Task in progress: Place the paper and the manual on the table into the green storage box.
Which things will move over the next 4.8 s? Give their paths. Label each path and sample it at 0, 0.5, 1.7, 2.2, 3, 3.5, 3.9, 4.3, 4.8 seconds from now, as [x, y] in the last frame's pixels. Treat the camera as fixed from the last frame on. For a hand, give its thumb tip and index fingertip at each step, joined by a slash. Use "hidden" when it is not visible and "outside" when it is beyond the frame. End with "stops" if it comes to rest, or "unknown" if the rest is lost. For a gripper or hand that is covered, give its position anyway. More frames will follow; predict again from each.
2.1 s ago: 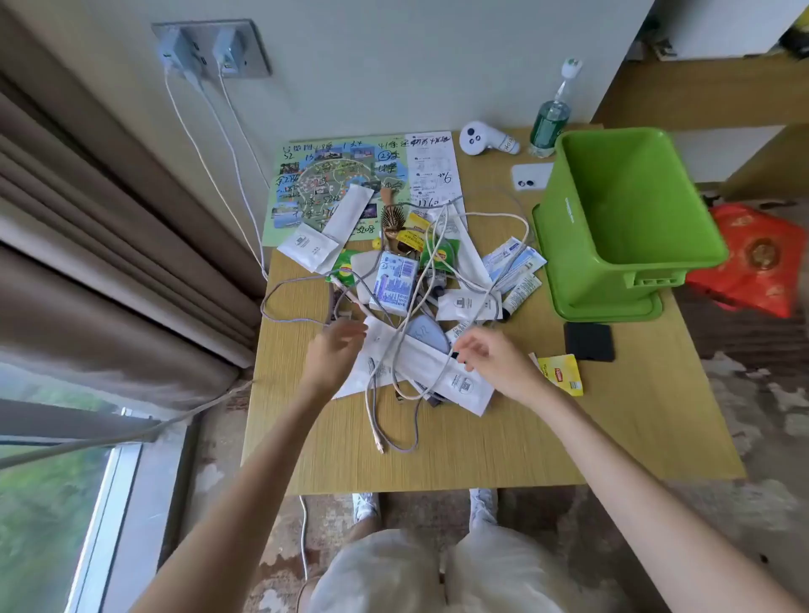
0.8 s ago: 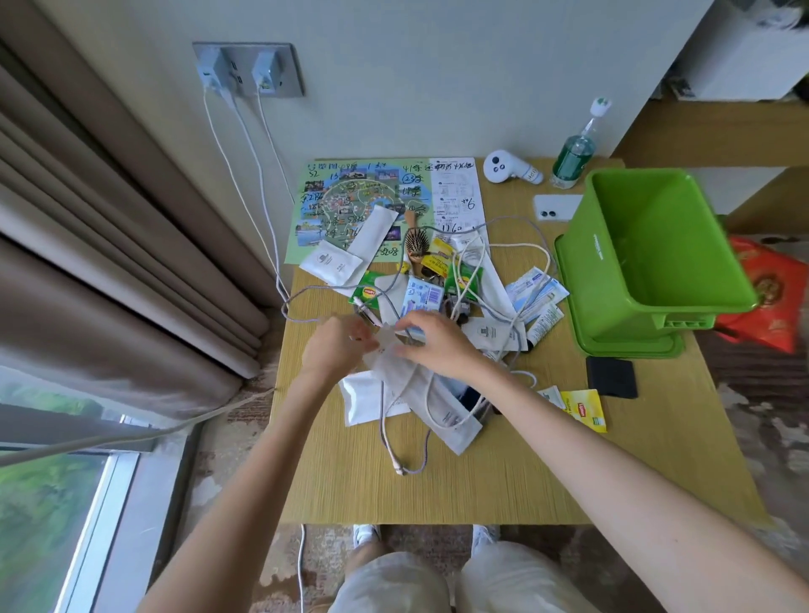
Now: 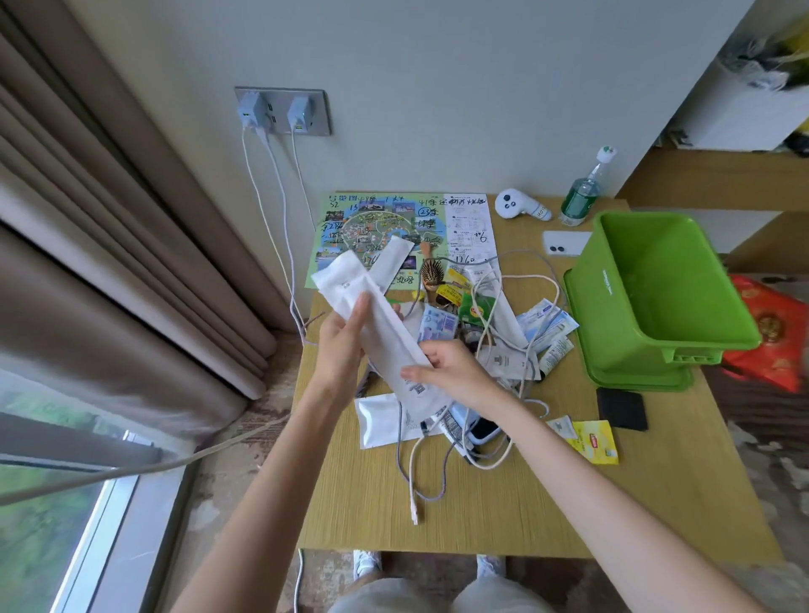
long white paper packet: [379, 336] [295, 408] [346, 410] [373, 331] [376, 293] [374, 300] [382, 290] [437, 263] [690, 295]
patterned white paper packet: [394, 418] [395, 406] [399, 360] [402, 282] [388, 264] [377, 270] [382, 240] [436, 192] [685, 215]
narrow white paper packet: [392, 262] [392, 262] [392, 262] hidden hidden [399, 245] [400, 214] [412, 277] [648, 306]
small white paper packet: [347, 289] [347, 289] [347, 289] [347, 289] [354, 288] [350, 294] [345, 268] [392, 211] [625, 224]
left hand: [371, 295]/[389, 308] [315, 354]/[308, 380] [390, 306]/[408, 317] [405, 251]/[411, 248] [358, 276]/[325, 273] [356, 284]/[315, 278] [347, 256]/[334, 262] [408, 193]/[387, 177] [640, 205]/[603, 191]
right hand: [400, 370]/[422, 380] [357, 418]/[391, 405] [425, 317]/[427, 323] [410, 260]/[423, 254] [387, 264]/[394, 263] [374, 269]/[396, 271] [372, 242]/[386, 242] [422, 196]/[431, 191] [671, 224]/[669, 203]

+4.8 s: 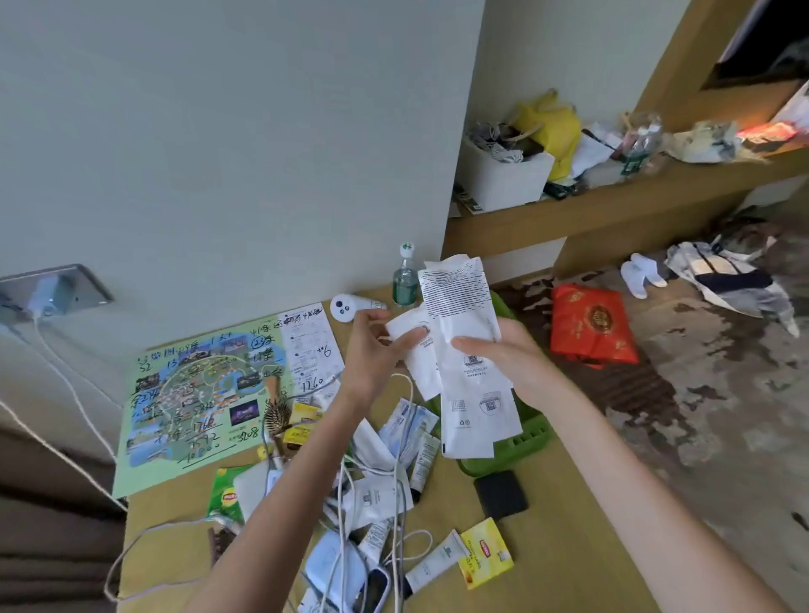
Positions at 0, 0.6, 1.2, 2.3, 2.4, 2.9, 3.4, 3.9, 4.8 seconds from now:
long white paper packet: [490, 411] [515, 400] [491, 396] stops
patterned white paper packet: [464, 329] [481, 351] [468, 381] stops
narrow white paper packet: [463, 430] [509, 407] hidden hidden hidden hidden hidden hidden hidden
small white paper packet: [418, 350] [463, 369] hidden hidden hidden hidden hidden hidden hidden
small white paper packet: [377, 499] [377, 499] [377, 499] [377, 499] [385, 494] [369, 454] [335, 439] [337, 439] [346, 420]
long white paper packet: [364, 436] [364, 436] [364, 436] [364, 436] [364, 436] [364, 436] [361, 431] [368, 418] [392, 409]
white data cable: [348, 493] [348, 493] [348, 493] [348, 493] [348, 493] [422, 483] [362, 465] stops
left hand: [423, 331]/[392, 318] [449, 356]/[427, 342] [423, 391]/[419, 386] [395, 506]/[389, 479] [394, 496]/[389, 478] [358, 449]/[356, 464] [316, 424]/[316, 441] [317, 424]/[317, 438] [325, 419]/[328, 421]
right hand: [453, 345]/[447, 322] [479, 358]/[487, 353] [464, 374]/[462, 361] [427, 485]/[401, 468] [423, 492]/[399, 475] [432, 469]/[421, 467] [367, 431]/[375, 420] [385, 418]/[387, 424] [405, 403]/[413, 413]

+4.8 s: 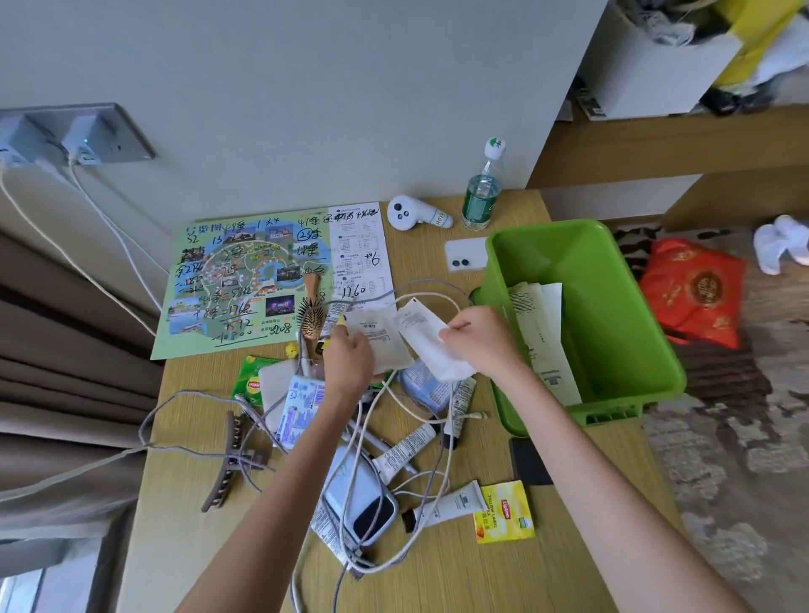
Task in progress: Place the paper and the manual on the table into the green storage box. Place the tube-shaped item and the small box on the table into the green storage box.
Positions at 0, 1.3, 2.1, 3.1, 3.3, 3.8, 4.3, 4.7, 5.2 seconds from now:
small white paper packet: [380, 339] [519, 308] stops
long white paper packet: [432, 339] [556, 318] stops
white tube with black cap: [445, 507] [445, 507] [445, 507] [474, 500] [477, 496] [422, 447] [405, 430] [392, 418] [377, 404]
white tube with black cap: [407, 451] [407, 451] [407, 451] [407, 451] [407, 451] [411, 446] [415, 442] [413, 439] [360, 415]
yellow tea packet: [503, 512] [503, 512] [489, 520] [554, 502] [549, 482] [521, 487] [504, 495] [478, 467] [468, 465]
small flat black box: [531, 461] [531, 461] [531, 461] [531, 461] [532, 460] [522, 453] [496, 476] [475, 471] [466, 475]
left hand: [355, 333]/[358, 336] [512, 295]/[516, 294] [441, 487]/[429, 457] [487, 509]/[463, 483] [500, 482]/[473, 475] [439, 419]/[439, 434] [421, 459]/[395, 429] [413, 457]/[389, 448] [381, 426]/[379, 446]
right hand: [449, 336]/[455, 351] [580, 348]/[581, 330] [491, 537]/[486, 499] [548, 464]/[544, 480] [539, 451]/[576, 454] [503, 467]/[550, 442] [496, 455]/[510, 459] [467, 426]/[485, 447] [451, 438]/[472, 444]

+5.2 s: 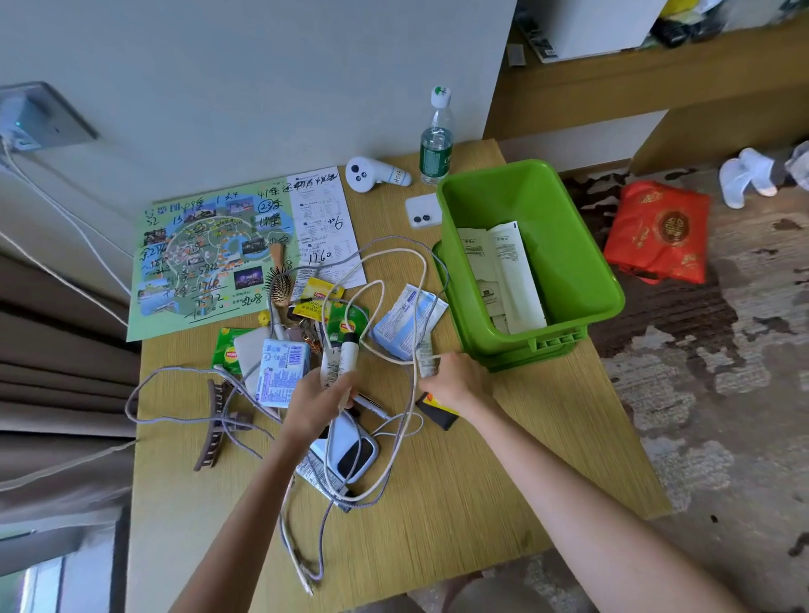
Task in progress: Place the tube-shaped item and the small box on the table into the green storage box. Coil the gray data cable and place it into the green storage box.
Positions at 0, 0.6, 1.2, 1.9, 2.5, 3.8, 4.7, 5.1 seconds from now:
white tube with black cap: [348, 356] [406, 287] [448, 228] [508, 208] [527, 277] stops
white tube with black cap: [330, 367] [384, 294] [426, 232] [487, 213] [509, 233] [505, 263] stops
white tube with black cap: [426, 359] [466, 342] [491, 274] hidden hidden hidden hidden hidden
yellow tea packet: [439, 403] [544, 394] [527, 276] [507, 318] stops
small flat black box: [437, 412] [524, 409] [517, 278] [492, 300] [492, 300] [492, 300] hidden hidden
gray data cable: [221, 420] [221, 420] [221, 420] [221, 420] [221, 420] [221, 420] [353, 213] [310, 309]
left hand: [352, 374]/[351, 392] [408, 298]/[410, 311] [455, 233]/[453, 251] [519, 205]/[493, 222] [524, 217]/[519, 217] [403, 360]/[405, 363] [292, 337]/[304, 351] [272, 347]/[284, 357]
right hand: [421, 381]/[440, 383] [488, 374]/[510, 370] [505, 229]/[525, 247] [577, 252]/[586, 220] [582, 270]/[589, 224] [418, 355]/[409, 358] [408, 206]/[391, 217] [403, 353]/[372, 294]

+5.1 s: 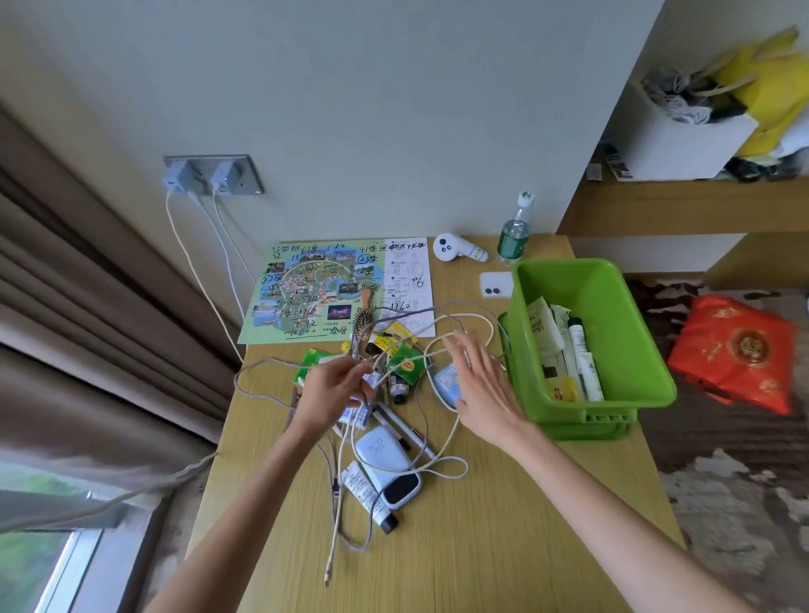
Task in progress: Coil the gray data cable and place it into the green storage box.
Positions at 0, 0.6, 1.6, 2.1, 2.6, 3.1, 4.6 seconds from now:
gray data cable: [386, 348] [391, 376] [454, 184] outside outside outside [447, 89]
left hand: [363, 367]/[369, 377] [392, 388]/[389, 397] [415, 303]/[419, 310] [420, 75]/[422, 101] outside outside [434, 164]/[439, 190]
right hand: [463, 399]/[448, 342] [418, 421]/[417, 417] [506, 159]/[503, 161] outside outside [407, 146]/[411, 156] [472, 12]/[445, 39]

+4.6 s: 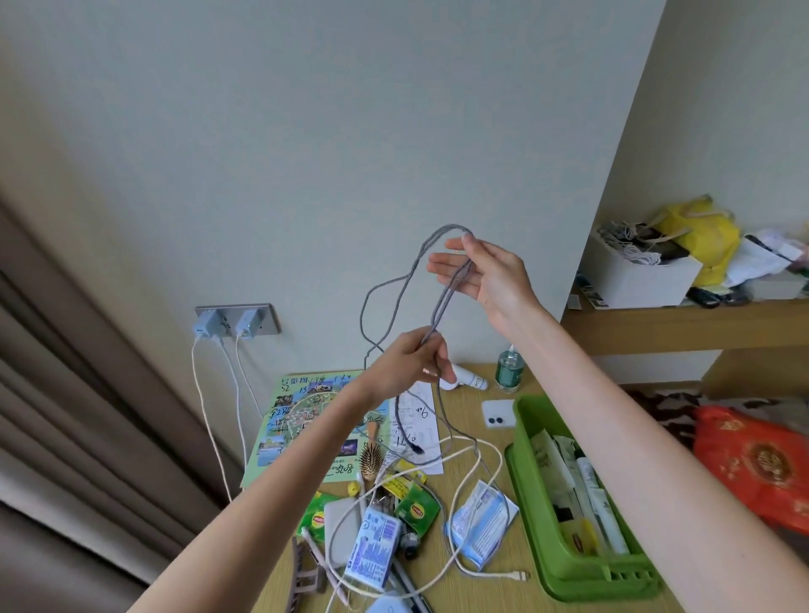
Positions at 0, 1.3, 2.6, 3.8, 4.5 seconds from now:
gray data cable: [445, 272] [428, 326] [401, 304] [446, 326] [443, 314]
left hand: [440, 336]/[445, 357] [408, 340]/[403, 331] [391, 278]/[392, 302] [413, 338]/[427, 376] [373, 296]/[414, 336]
right hand: [462, 236]/[443, 249] [465, 319]/[453, 323] [425, 432]/[428, 452] [445, 311]/[426, 327] [453, 332]/[436, 357]

